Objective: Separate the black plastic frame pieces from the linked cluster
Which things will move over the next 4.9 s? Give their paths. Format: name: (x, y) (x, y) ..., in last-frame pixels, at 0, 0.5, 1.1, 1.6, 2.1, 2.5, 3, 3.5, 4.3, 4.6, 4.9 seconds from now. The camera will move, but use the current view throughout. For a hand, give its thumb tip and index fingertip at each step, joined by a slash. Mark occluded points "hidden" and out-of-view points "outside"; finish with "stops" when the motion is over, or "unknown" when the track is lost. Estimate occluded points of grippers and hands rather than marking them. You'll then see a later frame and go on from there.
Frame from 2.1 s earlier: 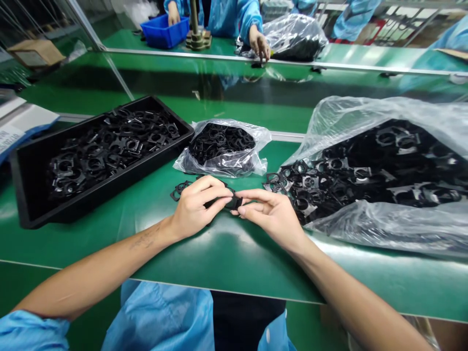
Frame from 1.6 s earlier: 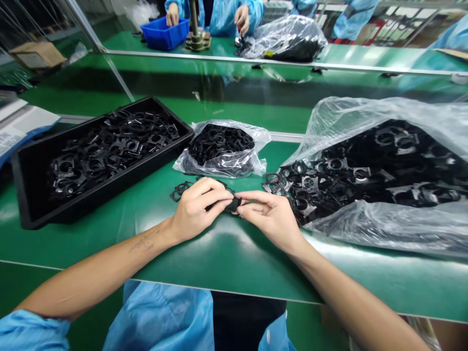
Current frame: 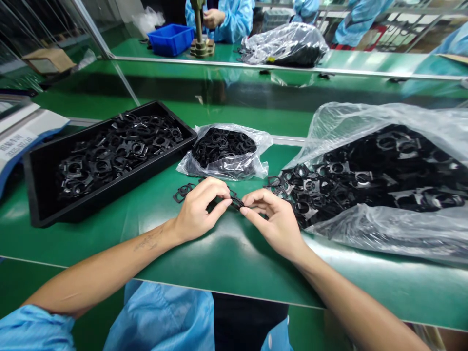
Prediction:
left hand: (230, 198)/(229, 200) (231, 200)/(232, 201) (232, 202)/(231, 206) (233, 203)/(230, 205) (235, 206)/(228, 210) stops

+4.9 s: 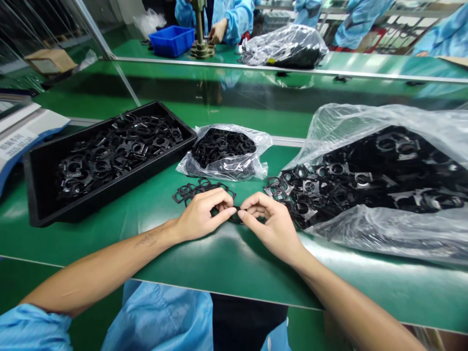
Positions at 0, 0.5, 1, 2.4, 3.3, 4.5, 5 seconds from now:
black plastic frame piece: (237, 211) (237, 211) (238, 208) (240, 202) stops
left hand: (234, 208)/(228, 212) (234, 208)/(229, 212) (234, 206)/(230, 206) (225, 199)/(237, 200) (233, 202)/(233, 201) (239, 201)/(236, 208) (237, 199)/(231, 208)
right hand: (238, 211)/(241, 212) (239, 211)/(241, 214) (238, 206)/(244, 203) (240, 205)/(249, 204) (242, 204)/(241, 202) (241, 204)/(242, 204) (240, 201)/(244, 213)

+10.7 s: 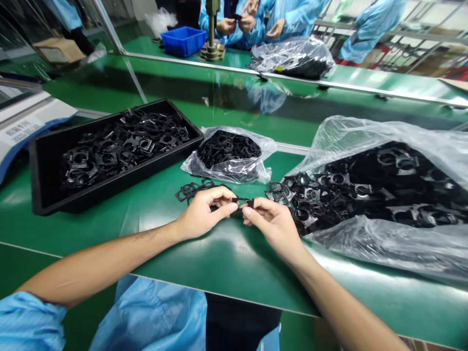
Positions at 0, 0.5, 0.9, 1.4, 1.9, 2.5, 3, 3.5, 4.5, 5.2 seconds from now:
right hand: (239, 206)/(248, 217) (240, 205)/(248, 218) (239, 204)/(248, 219) (237, 208)/(248, 222) (237, 208)/(249, 223) (238, 209)/(247, 223) (238, 213)/(244, 224) (238, 209)/(247, 222) (245, 207)/(248, 204) (248, 200)/(254, 204)

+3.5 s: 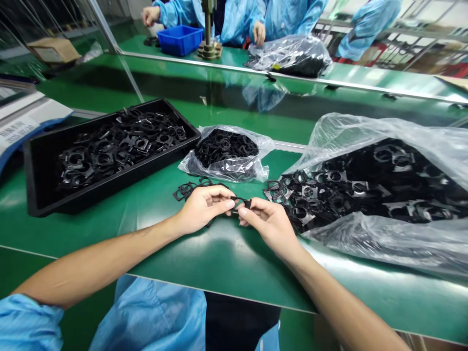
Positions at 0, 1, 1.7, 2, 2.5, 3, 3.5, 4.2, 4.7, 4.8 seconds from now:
black plastic frame piece: (239, 206) (239, 203) (246, 199) (244, 201) (244, 201) (243, 203) (242, 203) (241, 204) stops
left hand: (239, 202)/(236, 201) (238, 202)/(233, 197) (240, 204)/(235, 204) (239, 205)/(232, 206) (239, 206)/(231, 207) (235, 206)/(229, 208) (237, 201)/(234, 199) (237, 203)/(235, 203) (237, 204)/(235, 206) (238, 204)/(235, 207)
right hand: (235, 207)/(244, 220) (242, 205)/(245, 202) (245, 198)/(251, 202) (244, 199)/(250, 204) (244, 200)/(250, 204) (243, 200)/(251, 204) (243, 201)/(250, 204) (240, 203)/(247, 205) (239, 204)/(244, 207) (238, 205)/(241, 208)

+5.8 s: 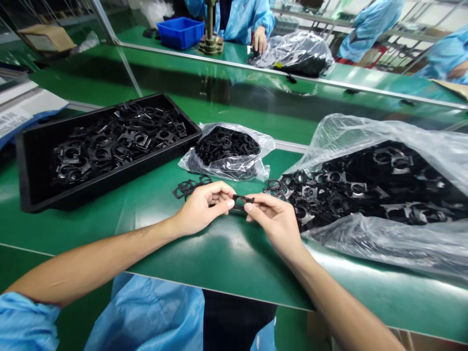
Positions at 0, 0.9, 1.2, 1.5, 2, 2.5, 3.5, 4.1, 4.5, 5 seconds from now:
left hand: (238, 202)/(235, 199) (238, 202)/(235, 198) (237, 202)/(234, 199) (237, 202)/(235, 200) (238, 204)/(234, 206) (237, 203)/(233, 208) (238, 206)/(233, 212) (240, 205)/(231, 210) (241, 204)/(232, 210) (237, 202)/(233, 204)

